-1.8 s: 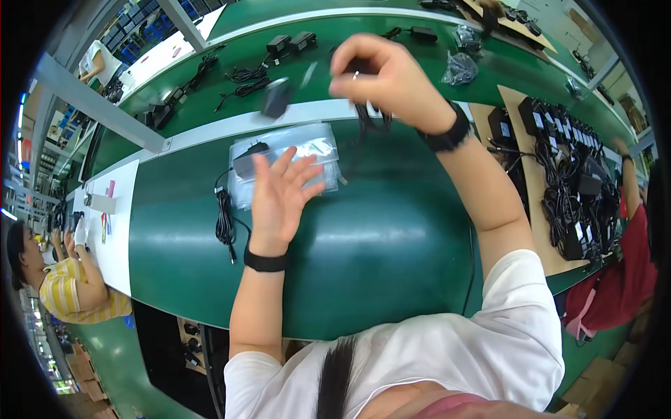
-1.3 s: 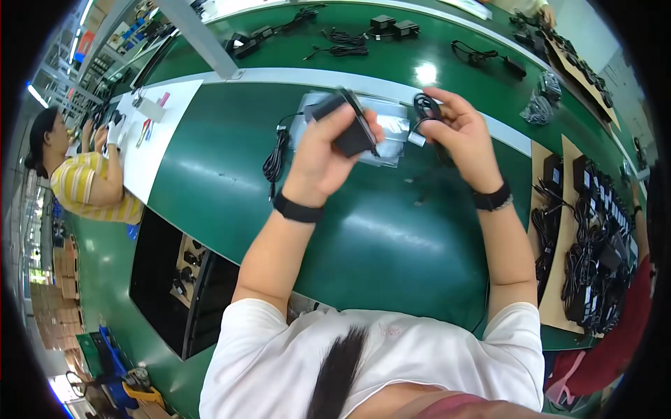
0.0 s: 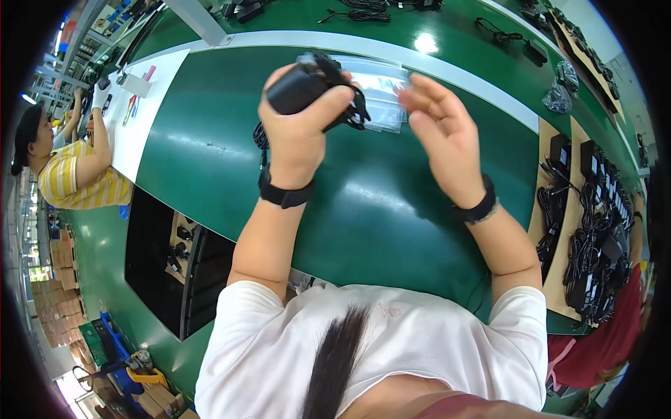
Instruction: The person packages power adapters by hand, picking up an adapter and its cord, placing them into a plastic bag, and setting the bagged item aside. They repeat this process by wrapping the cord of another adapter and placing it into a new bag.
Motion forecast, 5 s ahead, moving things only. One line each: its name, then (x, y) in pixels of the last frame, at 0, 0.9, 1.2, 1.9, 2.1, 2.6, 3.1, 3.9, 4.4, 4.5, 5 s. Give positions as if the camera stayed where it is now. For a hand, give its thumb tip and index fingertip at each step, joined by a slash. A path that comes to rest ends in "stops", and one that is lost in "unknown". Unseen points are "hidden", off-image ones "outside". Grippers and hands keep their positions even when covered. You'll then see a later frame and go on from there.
black power adapter with cord: (306, 89) (363, 113) (379, 103) (533, 58) (541, 66) (540, 57) (545, 56) (442, 99) (425, 108) (421, 115) (410, 134)
clear plastic bag: (367, 92) (367, 92) (367, 92) (367, 92) (367, 92) (361, 90) (363, 101) (389, 116) (397, 133) (389, 132) (370, 123)
left hand: (354, 97)/(336, 76) (397, 126)/(377, 103) (397, 113)/(384, 80) (353, 88)/(352, 84) (372, 109)/(371, 92) (395, 115)/(377, 100) (369, 103)/(359, 109) (403, 123)/(383, 124) (401, 121)/(401, 119) (388, 108)/(391, 110) (401, 111)/(399, 109)
right hand: (410, 123)/(402, 90) (390, 128)/(380, 107) (388, 126)/(404, 94) (547, 67)/(528, 51) (563, 76)/(552, 57) (554, 70)/(537, 53) (560, 71)/(543, 51) (456, 111)/(454, 93) (436, 117)/(431, 107) (427, 128)/(436, 103) (420, 154)/(424, 124)

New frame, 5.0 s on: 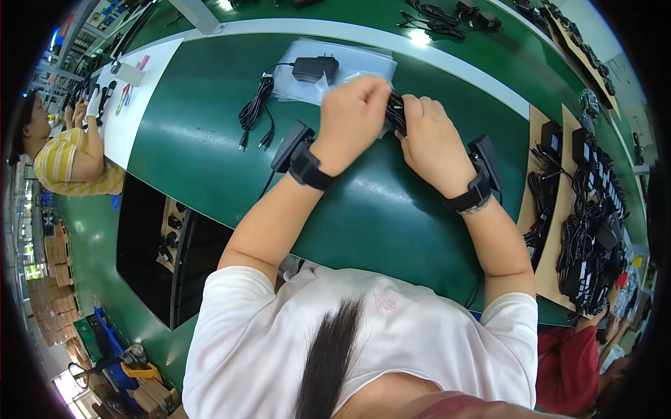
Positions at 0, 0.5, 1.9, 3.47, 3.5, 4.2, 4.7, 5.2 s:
black power adapter with cord: (394, 111) (379, 107) (372, 28) (301, 63) (293, 60) (324, 59) (371, 67) (373, 91)
clear plastic bag: (354, 100) (352, 107) (369, 21) (328, 64) (320, 63) (346, 49) (403, 50) (378, 70)
left hand: (385, 86)/(383, 86) (366, 71)/(361, 77) (439, 84)/(429, 60) (315, 57)/(314, 46) (314, 56)/(312, 45) (320, 64)/(323, 49) (379, 83)/(341, 47) (354, 72)/(361, 79)
right hand: (405, 131)/(408, 101) (409, 130)/(403, 107) (391, 45)/(398, 9) (394, 51)/(399, 28) (389, 54)/(395, 31) (391, 61)/(391, 44) (403, 57)/(396, 58) (398, 55)/(371, 67)

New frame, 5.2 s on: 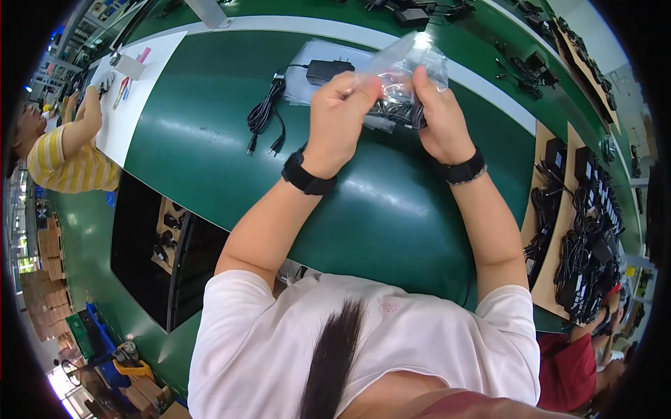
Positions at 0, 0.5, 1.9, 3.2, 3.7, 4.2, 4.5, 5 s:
black power adapter with cord: (396, 105) (380, 110) (568, 111) stops
clear plastic bag: (401, 82) (387, 90) (568, 109) stops
black power adapter with cord: (539, 69) (539, 69) outside (374, 86) (361, 81) (340, 77) (353, 88) (356, 97)
left hand: (377, 83)/(382, 90) (381, 79)/(391, 86) (372, 75)/(361, 52) (407, 108)/(357, 69) (399, 100)/(345, 59) (378, 84)/(328, 54) (389, 94)/(338, 64) (395, 111)/(346, 70)
right hand: (421, 68)/(392, 77) (396, 90)/(385, 86) outside (411, 90)/(405, 65) (395, 117)/(386, 68) (416, 88)/(392, 101) (431, 79)/(416, 71) (417, 89)/(394, 88)

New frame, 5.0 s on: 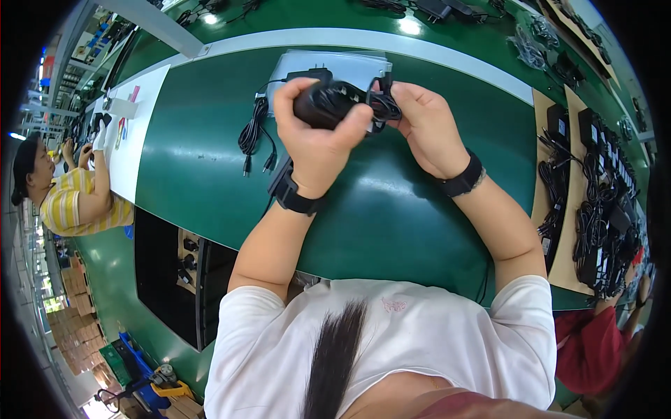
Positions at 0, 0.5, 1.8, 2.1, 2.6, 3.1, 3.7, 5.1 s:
black power adapter with cord: (333, 106) (337, 94) (535, 39) (528, 42) (419, 49) (414, 44) (362, 118) (336, 14)
clear plastic bag: (338, 75) (338, 75) (341, 91) (348, 92) (356, 93) (353, 103) (342, 108) (318, 13)
left hand: (372, 114)/(315, 83) (357, 90)/(323, 75) (362, 84)/(351, 90) (350, 86)/(329, 92) (385, 103)/(351, 106) (395, 119)/(355, 116) (341, 63)/(334, 93) (427, 82)/(412, 77)
right hand: (395, 85)/(372, 88) (391, 99)/(360, 88) (555, 29)/(538, 14) (554, 31)/(541, 9) (447, 49)/(423, 52) (437, 47)/(413, 50) (386, 133)/(378, 92) (364, 42)/outside

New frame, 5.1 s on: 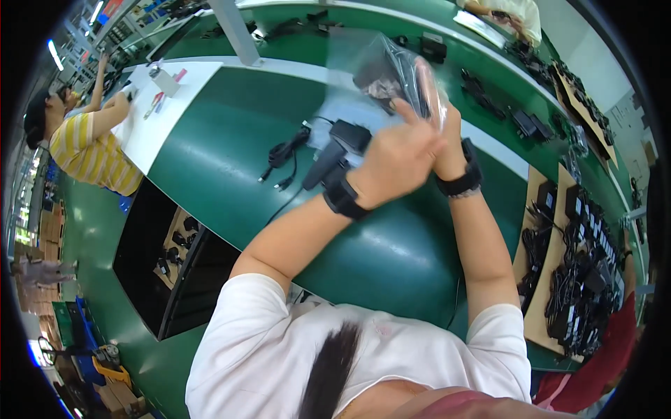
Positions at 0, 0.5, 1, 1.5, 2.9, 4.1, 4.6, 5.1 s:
black power adapter with cord: (390, 78) (367, 79) (326, 85) (159, 167) (316, 115) (355, 142) (362, 134) (373, 125)
clear plastic bag: (383, 75) (366, 77) (329, 91) (162, 171) (325, 118) (367, 128) (365, 122) (376, 117)
left hand: (442, 144)/(432, 139) (337, 68)/(323, 60) (360, 119)/(376, 121) (357, 108)/(364, 100) (364, 128)/(367, 119) (378, 136)/(374, 145) (371, 130)/(369, 143) (369, 130)/(369, 130)
right hand: (404, 105)/(420, 68) (396, 108)/(396, 79) (374, 116)/(391, 86) (372, 129)/(383, 105) (392, 125)/(391, 130) (396, 121)/(388, 121) (393, 119)/(390, 130) (391, 128)/(382, 125)

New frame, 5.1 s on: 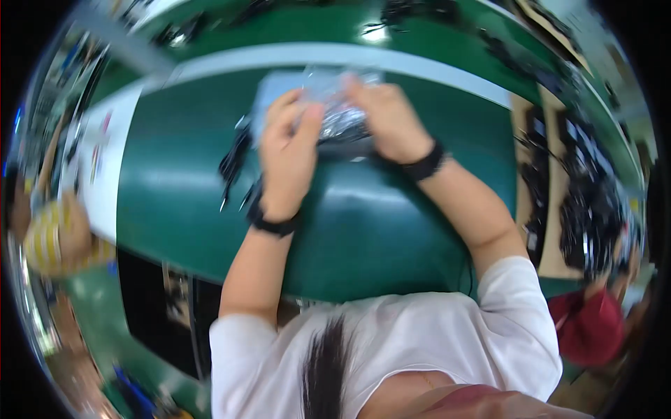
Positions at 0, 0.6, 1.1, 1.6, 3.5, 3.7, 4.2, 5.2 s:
black power adapter with cord: (340, 122) (388, 137) (363, 1) (390, 20) stops
clear plastic bag: (340, 108) (390, 132) outside (390, 20) stops
black power adapter with cord: (432, 10) (432, 10) (432, 10) (453, 16) (302, 145) (260, 171) (324, 134) (349, 157)
left hand: (325, 111)/(325, 109) (308, 107)/(304, 98) (272, 104)/(259, 93) (289, 105)/(285, 96) (356, 130)/(337, 95) (345, 127)/(312, 85) (353, 129)/(346, 110) (368, 142)/(360, 128)
right hand: (353, 101)/(340, 99) (350, 123)/(321, 109) (359, 19)/(359, 4) (454, 8)/(464, 4) (385, 118)/(379, 87) (385, 123)/(374, 127) (379, 128)/(369, 126) (388, 117)/(365, 105)

